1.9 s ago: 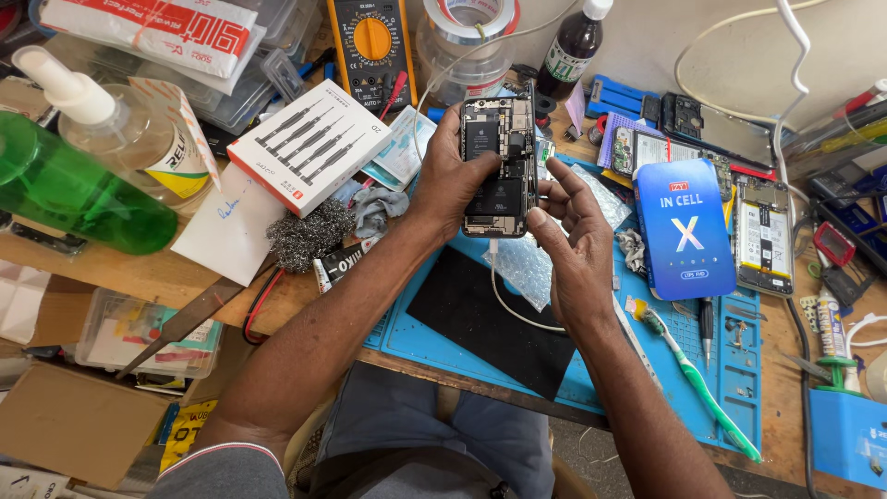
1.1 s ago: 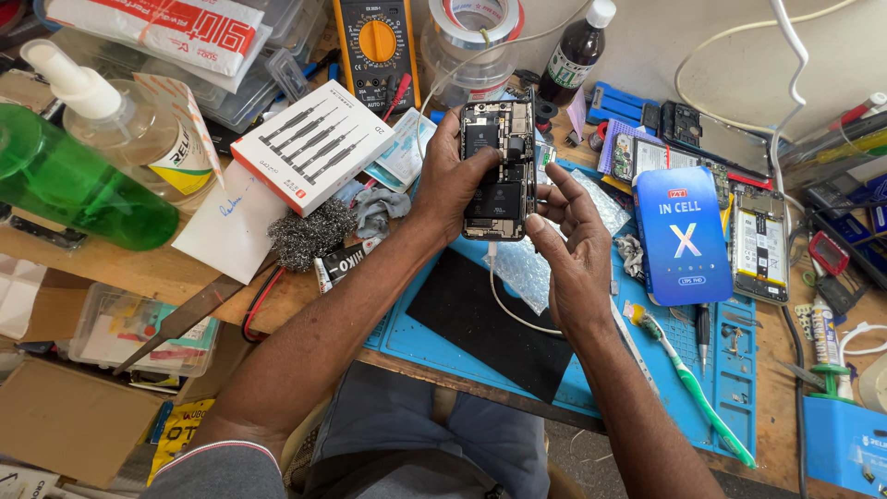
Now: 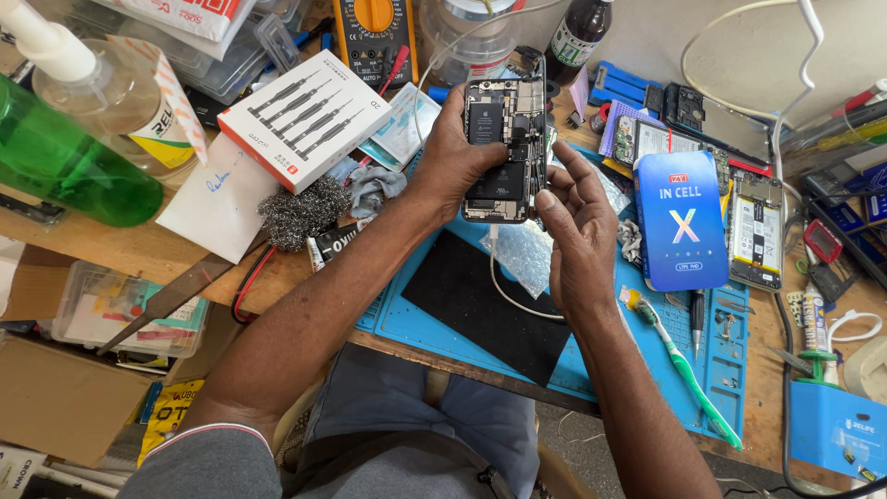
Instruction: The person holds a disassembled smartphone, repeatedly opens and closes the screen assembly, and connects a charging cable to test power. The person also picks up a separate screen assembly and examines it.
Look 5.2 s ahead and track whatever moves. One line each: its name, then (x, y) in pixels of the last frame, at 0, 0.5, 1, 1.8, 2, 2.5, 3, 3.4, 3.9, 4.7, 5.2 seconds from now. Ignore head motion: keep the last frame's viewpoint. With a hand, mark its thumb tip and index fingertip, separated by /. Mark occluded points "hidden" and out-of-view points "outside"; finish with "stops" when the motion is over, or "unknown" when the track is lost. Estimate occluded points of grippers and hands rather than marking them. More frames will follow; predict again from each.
black smartphone with loose screen assembly: (503, 150) (559, 166) (599, 208) (463, 247) (516, 241) (682, 273) (848, 298) outside outside outside (831, 114)
left hand: (507, 153)/(492, 87) (532, 134)/(546, 98) (590, 177)/(591, 119) (394, 171)/(445, 138) (454, 170)/(493, 132) (603, 183)/(668, 166) (767, 204)/(840, 175) (828, 235)/(883, 188) outside (815, 138)/outside (761, 47)/(849, 45)
right hand: (540, 200)/(558, 148) (600, 213)/(616, 167) (659, 274)/(677, 207) (539, 359)/(575, 245) (600, 342)/(620, 241) (818, 384)/(794, 271) outside (847, 371)/outside outside outside outside/(873, 134)

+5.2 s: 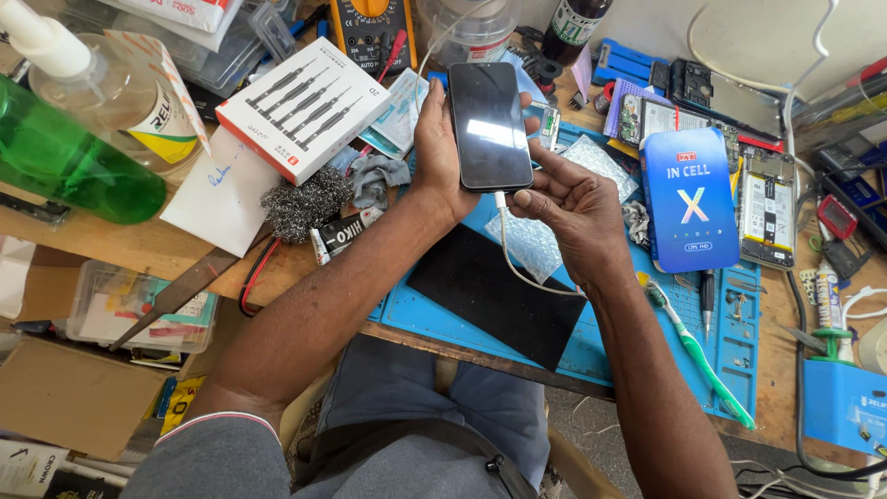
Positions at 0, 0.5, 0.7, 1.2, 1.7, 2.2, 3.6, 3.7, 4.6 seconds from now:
black smartphone with loose screen assembly: (489, 126) (495, 50) (497, 28) outside (547, 20) (550, 34) (584, 89) (608, 88) (716, 115)
left hand: (434, 76)/(504, 72) (448, 10)/(516, 0) outside outside outside (515, 2)/outside (535, 50)/(574, 13) (545, 49)/(588, 13) (687, 128)/(692, 84)
right hand: (517, 196)/(526, 141) (520, 123)/(529, 77) (519, 104)/(527, 61) (517, 83)/(556, 11) (530, 98)/(577, 20) (543, 108)/(583, 44) (599, 144)/(598, 97) (635, 142)/(618, 100) (694, 188)/(722, 119)

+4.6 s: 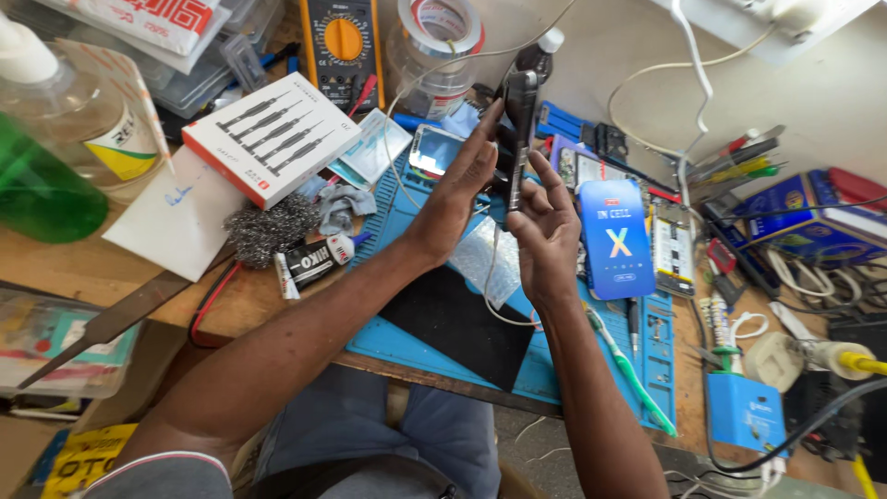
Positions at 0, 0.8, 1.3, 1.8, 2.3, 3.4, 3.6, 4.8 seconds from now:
black smartphone with loose screen assembly: (518, 141) (486, 186) (491, 196) (490, 211) (486, 216) (482, 244) (487, 250) (496, 262)
left hand: (483, 151)/(498, 110) (453, 161)/(509, 167) (460, 170)/(510, 180) (453, 186)/(503, 195) (458, 194)/(498, 197) (451, 220)/(502, 232) (456, 225)/(508, 238) (465, 239)/(518, 253)
right hand: (505, 215)/(533, 148) (591, 184)/(606, 164) (526, 214)/(533, 189) (519, 240)/(525, 203) (512, 238)/(521, 198) (536, 257)/(516, 220) (541, 262)/(519, 226) (549, 273)/(530, 239)

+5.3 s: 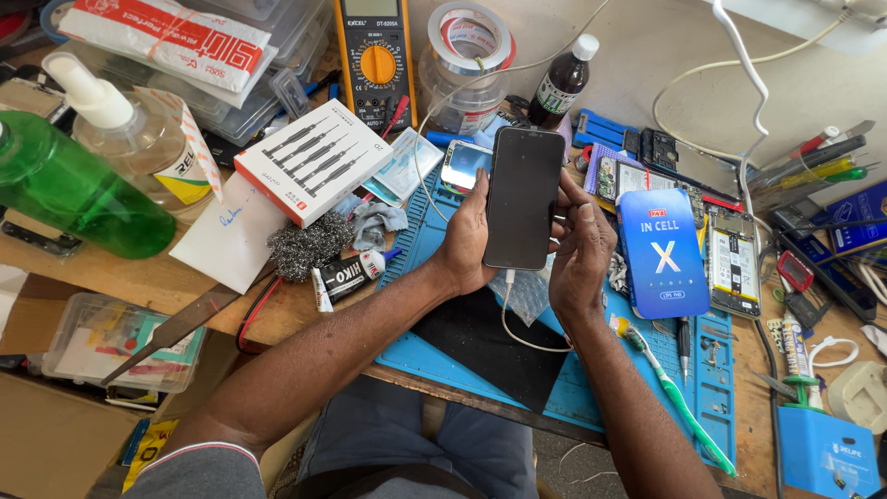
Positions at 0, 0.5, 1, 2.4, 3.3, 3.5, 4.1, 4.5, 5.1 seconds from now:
black smartphone with loose screen assembly: (523, 198) (526, 191) (525, 187) (496, 137) (513, 122) stops
left hand: (478, 169)/(550, 190) (491, 163)/(551, 182) (489, 157)/(546, 173) (457, 124)/(513, 123) (489, 114)/(528, 127) (488, 112)/(534, 125) (478, 101)/(525, 107) (470, 101)/(516, 103) (512, 123)/(509, 108)
right hand: (590, 205)/(565, 172) (592, 198)/(570, 165) (593, 191)/(565, 161) (478, 196)/(521, 132) (500, 173)/(533, 126) (516, 172)/(541, 125) (549, 168)/(549, 127) (564, 166)/(544, 139) (564, 163)/(548, 132)

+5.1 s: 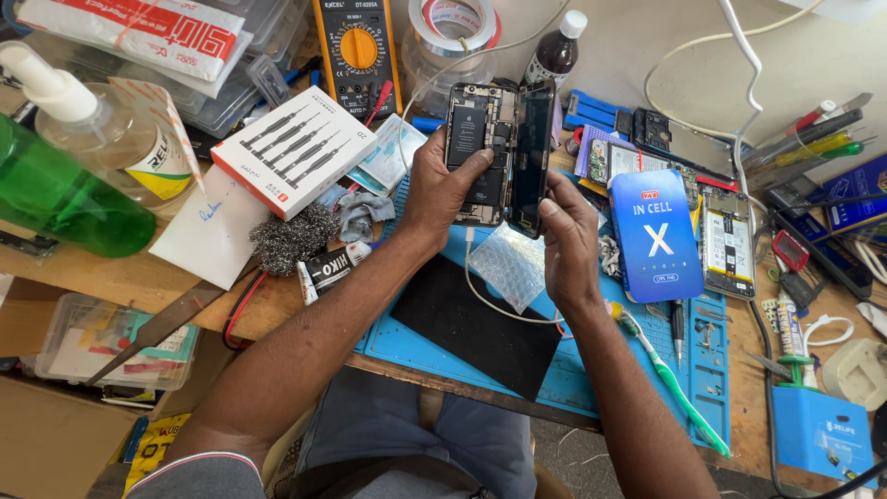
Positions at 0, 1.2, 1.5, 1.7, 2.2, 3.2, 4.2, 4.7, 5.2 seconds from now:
black smartphone with loose screen assembly: (492, 154) (478, 138) (478, 137) (481, 136) (485, 137) (496, 137) (508, 142) (521, 136) (511, 127)
left hand: (489, 155)/(486, 137) (489, 124)/(482, 107) (490, 121)/(483, 106) (493, 118)/(485, 101) (493, 116)/(489, 107) (508, 109)/(503, 99) (521, 98)/(517, 96) (516, 102)/(523, 93) (516, 113)/(509, 87)
right hand: (546, 205)/(529, 164) (513, 196)/(519, 151) (515, 193)/(523, 149) (517, 194)/(526, 148) (519, 195)/(526, 150) (527, 195)/(540, 147) (540, 204)/(553, 151) (562, 185)/(567, 140) (561, 156)/(555, 124)

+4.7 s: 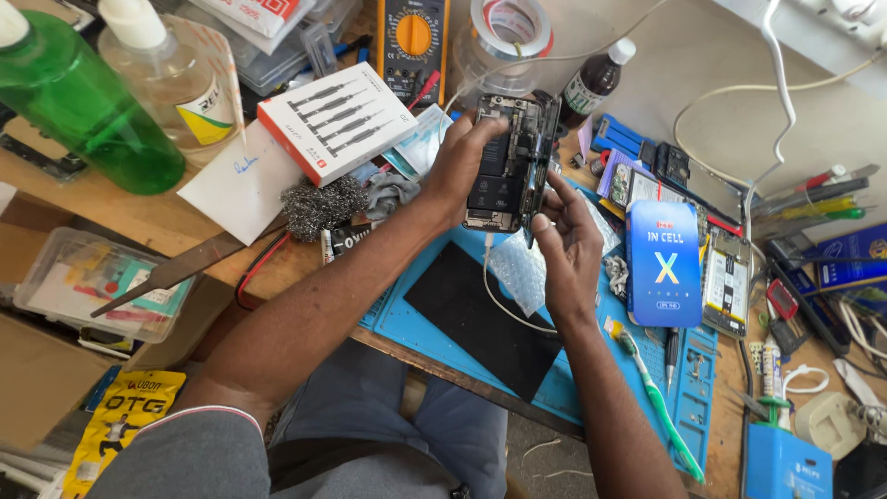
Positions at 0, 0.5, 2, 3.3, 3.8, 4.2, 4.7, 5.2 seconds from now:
black smartphone with loose screen assembly: (506, 164) (499, 152) (515, 129) (531, 117) (542, 110) (542, 114) (545, 119) (543, 123)
left hand: (506, 129)/(514, 121) (506, 139)/(504, 111) (527, 128)/(520, 91) (537, 113)/(530, 81) (531, 104)/(540, 70) (543, 120)/(540, 78) (559, 126)/(541, 85) (561, 127)/(541, 90)
right hand: (538, 221)/(551, 176) (542, 191)/(543, 157) (549, 165)/(559, 134) (564, 154)/(574, 123) (587, 138)/(577, 115) (585, 143)/(580, 120) (576, 157)/(584, 129) (574, 162)/(583, 131)

